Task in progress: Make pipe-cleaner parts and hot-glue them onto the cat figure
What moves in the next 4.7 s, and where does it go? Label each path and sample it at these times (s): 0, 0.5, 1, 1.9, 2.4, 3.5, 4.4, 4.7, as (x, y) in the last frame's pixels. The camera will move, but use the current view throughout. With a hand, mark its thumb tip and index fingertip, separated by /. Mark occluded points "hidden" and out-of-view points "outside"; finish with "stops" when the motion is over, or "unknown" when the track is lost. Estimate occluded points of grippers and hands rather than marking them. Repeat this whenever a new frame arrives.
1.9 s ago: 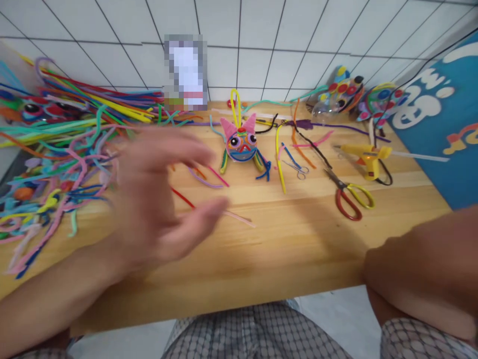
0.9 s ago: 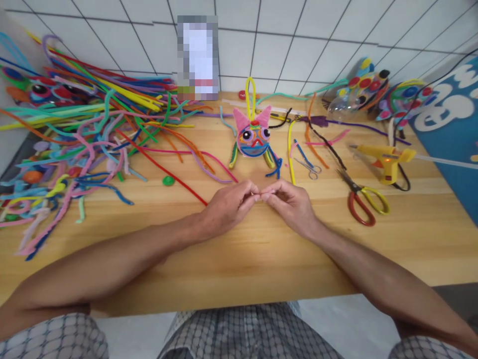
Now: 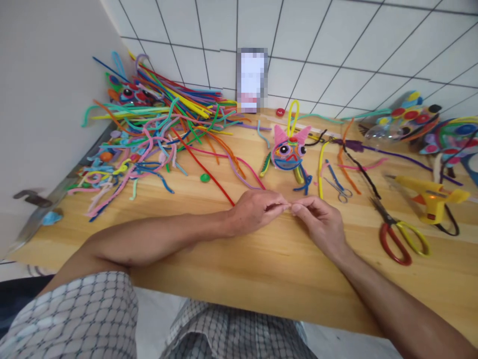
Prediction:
long peach pipe cleaner: (288, 206) (285, 204) (282, 204) (231, 214) (231, 213) (199, 255) (229, 208) (223, 210)
short pale pink pipe cleaner: hidden hidden hidden hidden hidden (295, 208) (219, 132) (220, 131)
left hand: (285, 207)/(285, 211) (281, 205)/(278, 211) (283, 205)/(282, 210) (178, 159)/(172, 162) unknown
right hand: (291, 205)/(291, 210) (290, 205)/(292, 203) (294, 202)/(295, 209) (289, 205)/(289, 203) (293, 205)/(292, 202) (298, 204)/(295, 209) (282, 216)/(283, 224) (277, 223)/(277, 219)

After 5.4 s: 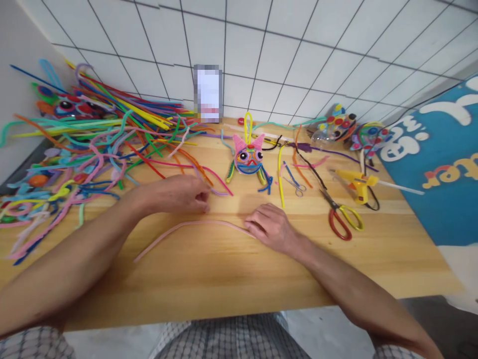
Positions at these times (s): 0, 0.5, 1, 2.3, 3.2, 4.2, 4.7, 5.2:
long peach pipe cleaner: (190, 223) (190, 223) (190, 223) (190, 223) (202, 203) (181, 186) stops
bent dark blue pipe cleaner: (267, 185) (267, 185) (276, 183) (279, 172) stops
right hand: (244, 222)/(248, 226) (267, 194)/(266, 194) (281, 189)/(282, 187) (280, 189)/(282, 195) (273, 194)/(276, 200) (269, 194)/(274, 202) stops

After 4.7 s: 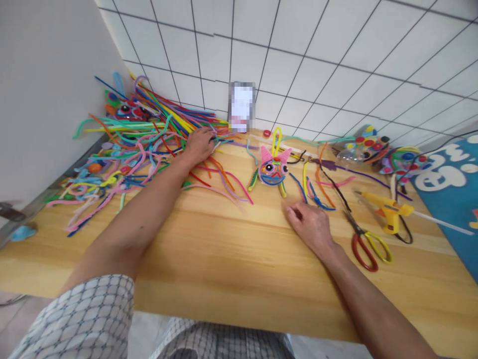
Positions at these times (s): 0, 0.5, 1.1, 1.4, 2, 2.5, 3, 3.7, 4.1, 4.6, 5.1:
orange pipe cleaner: (317, 175) (317, 175) (317, 175) (317, 175) (317, 175) (343, 164) (372, 143) (360, 148) (363, 142) (339, 76) (274, 164)
left hand: (213, 141)/(218, 135) (212, 142)/(216, 134) (213, 141)/(212, 129) (213, 141)/(214, 131) (214, 140)/(214, 134) (213, 140)/(214, 135) (209, 122)/(211, 125) (328, 168)/(360, 133) (343, 132)/(339, 139) (312, 74)/(294, 88) (267, 171)/(253, 180)
right hand: (288, 208)/(293, 217) (287, 207)/(292, 217) (286, 208)/(288, 215) (286, 208)/(288, 216) (314, 193)/(312, 198) (344, 177)/(341, 182) (379, 171)/(378, 169) (385, 197)/(379, 199) (394, 195)/(400, 175) (398, 159)/(372, 169) (376, 180)/(374, 161)

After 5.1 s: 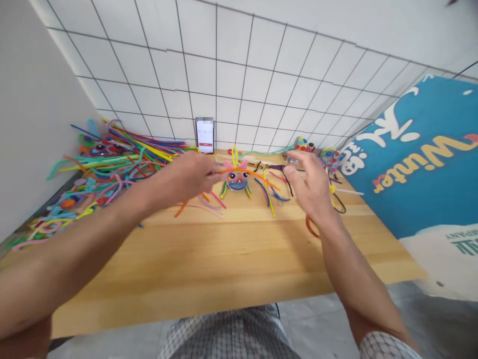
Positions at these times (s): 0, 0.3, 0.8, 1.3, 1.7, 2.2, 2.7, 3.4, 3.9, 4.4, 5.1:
orange pipe cleaner: (228, 171) (239, 183) (237, 195) (234, 206) (233, 210) (227, 203) (225, 201) (219, 194) (221, 195) (227, 195) (220, 193)
left hand: (223, 175)/(214, 183) (244, 189)/(231, 203) (245, 183)/(237, 193) (232, 188)/(230, 197) (242, 206)/(237, 208) (239, 207)/(228, 216) (238, 203)/(229, 207) (242, 207)/(235, 213) (244, 211)/(236, 217) (243, 214)/(234, 222) (242, 208)/(237, 218)
right hand: (285, 168)/(284, 159) (259, 189)/(259, 201) (240, 210)/(243, 215) (236, 223)/(236, 228) (234, 227)/(233, 230) (232, 228)/(232, 231) (233, 224)/(231, 228) (238, 216)/(240, 217) (238, 216)/(240, 218) (236, 221)/(242, 220) (240, 213)/(240, 214)

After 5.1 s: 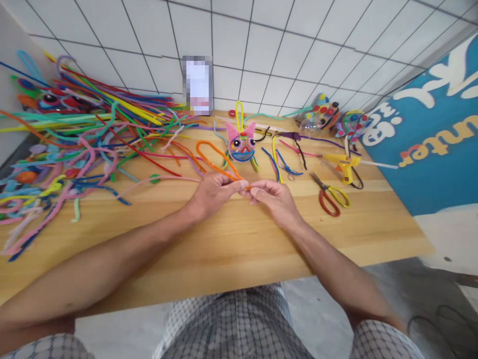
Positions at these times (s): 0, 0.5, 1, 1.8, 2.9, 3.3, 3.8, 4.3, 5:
orange pipe cleaner: (222, 164) (223, 170) (231, 170) (228, 167) (222, 183) (238, 186) (247, 189) (248, 200) (252, 191)
left hand: (251, 184)/(243, 195) (252, 188)/(247, 200) (237, 160)/(228, 175) (246, 174)/(246, 177) (208, 145)/(230, 169) (236, 159)/(241, 193) (254, 181)/(245, 197) (259, 187)/(249, 201) (261, 193)/(254, 196)
right hand: (248, 189)/(247, 190) (246, 192)/(252, 200) (250, 196)/(253, 201) (245, 196)/(247, 202) (231, 213)/(235, 219) (251, 187)/(252, 185) (252, 186)/(255, 192) (256, 192)/(251, 187) (328, 198)/(326, 194)

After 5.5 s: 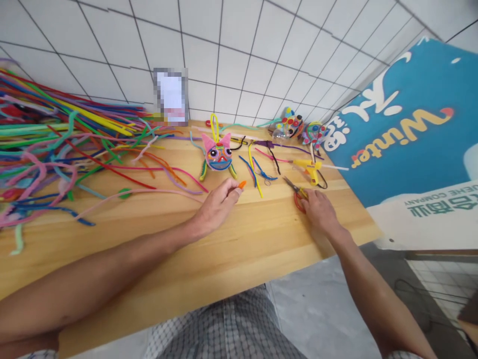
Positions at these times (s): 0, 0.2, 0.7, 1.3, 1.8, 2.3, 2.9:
orange pipe cleaner: (239, 187) (236, 185) (235, 183) (243, 192) (235, 184) (233, 204) (212, 219)
red and yellow scissors: (300, 193) (306, 192) (259, 212) (254, 207) (288, 192) (300, 195) (300, 195)
left hand: (239, 190)/(236, 197) (235, 188)/(233, 194) (233, 186)/(233, 192) (238, 196)/(235, 206) (235, 190)/(234, 196) (236, 185)/(233, 187) (212, 193)/(209, 185)
right hand: (303, 200)/(302, 193) (305, 200)/(309, 191) (274, 215)/(241, 209) (262, 204)/(240, 207) (280, 197)/(279, 191) (259, 199)/(258, 192) (248, 192)/(251, 202)

